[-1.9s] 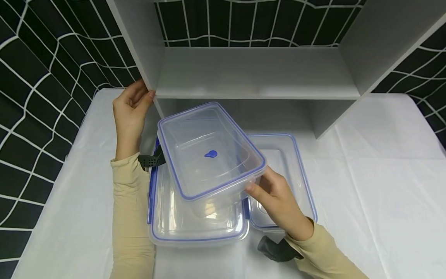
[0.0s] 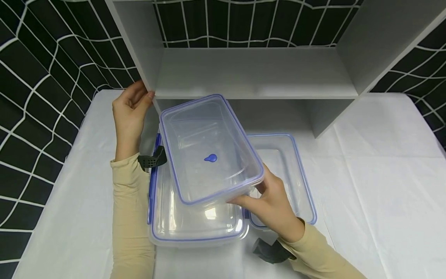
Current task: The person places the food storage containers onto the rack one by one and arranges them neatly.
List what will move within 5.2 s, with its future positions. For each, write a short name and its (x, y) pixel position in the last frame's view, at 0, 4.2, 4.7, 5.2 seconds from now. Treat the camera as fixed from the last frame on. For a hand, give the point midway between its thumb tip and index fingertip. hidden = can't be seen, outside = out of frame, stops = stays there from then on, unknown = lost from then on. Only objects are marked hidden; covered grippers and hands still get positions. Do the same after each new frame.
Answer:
clear container with blue vent on lid: (210, 153) outside outside outside
right hand: (242, 175) outside unknown

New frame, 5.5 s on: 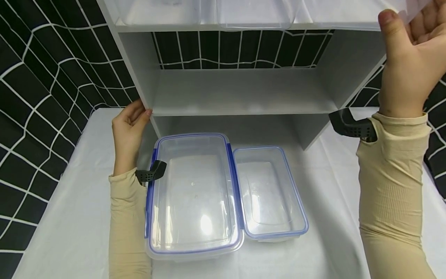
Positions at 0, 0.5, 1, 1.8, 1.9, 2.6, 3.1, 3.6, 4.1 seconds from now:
deep clear container with light blue rim: (269, 192) (269, 192) (269, 192) (269, 192) (269, 192) (269, 192) (268, 188) (267, 181) (266, 180)
right hand: (399, 11) (404, 27) (297, 96) (301, 170) (303, 175) (295, 206) (294, 205) (293, 199) (288, 198)

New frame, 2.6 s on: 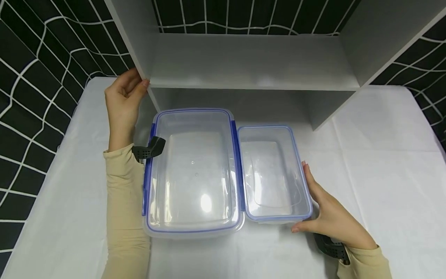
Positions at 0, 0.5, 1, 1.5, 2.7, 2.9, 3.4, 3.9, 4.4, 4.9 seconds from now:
deep clear container with light blue rim: (274, 173) (274, 173) (272, 165) (272, 164) (272, 161) (270, 161) (270, 161) (274, 161) (285, 157) (291, 155)
right hand: (301, 192) (300, 191) (300, 185) (294, 183) (293, 181) (292, 181) (292, 182) (298, 180) (308, 175) (319, 173)

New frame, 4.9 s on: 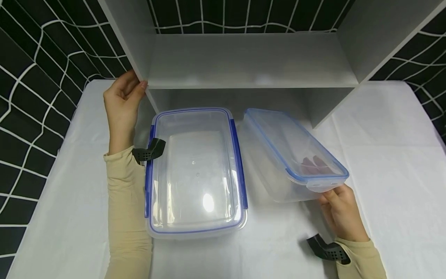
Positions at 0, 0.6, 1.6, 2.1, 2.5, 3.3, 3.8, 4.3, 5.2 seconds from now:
deep clear container with light blue rim: (291, 153) (305, 144) (322, 108) (289, 73) (267, 60) (251, 51) (249, 51) (229, 50) (221, 48)
right hand: (318, 171) (329, 168) (335, 150) (300, 120) (283, 101) (270, 86) (272, 87) (260, 90) (255, 87)

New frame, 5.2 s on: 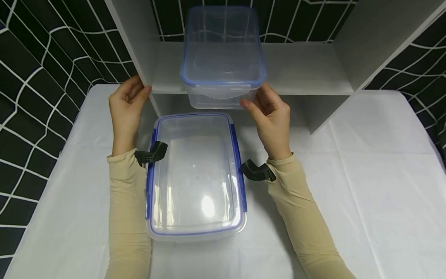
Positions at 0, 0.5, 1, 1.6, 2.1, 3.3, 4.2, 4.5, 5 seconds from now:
deep clear container with light blue rim: (223, 56) (204, 56) (192, 56) (194, 52) (199, 49) stops
right hand: (254, 93) (240, 93) (229, 94) (224, 87) (227, 85) (259, 139) (257, 185) (252, 191) (243, 200)

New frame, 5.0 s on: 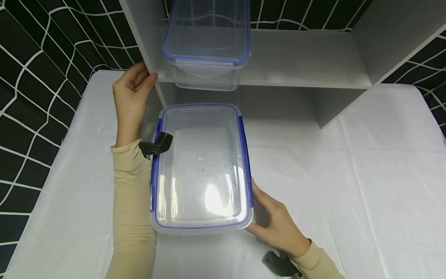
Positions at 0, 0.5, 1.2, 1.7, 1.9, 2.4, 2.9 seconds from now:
right hand: (250, 195) (242, 198) (244, 196) (242, 199) (243, 200) (245, 198) (247, 198)

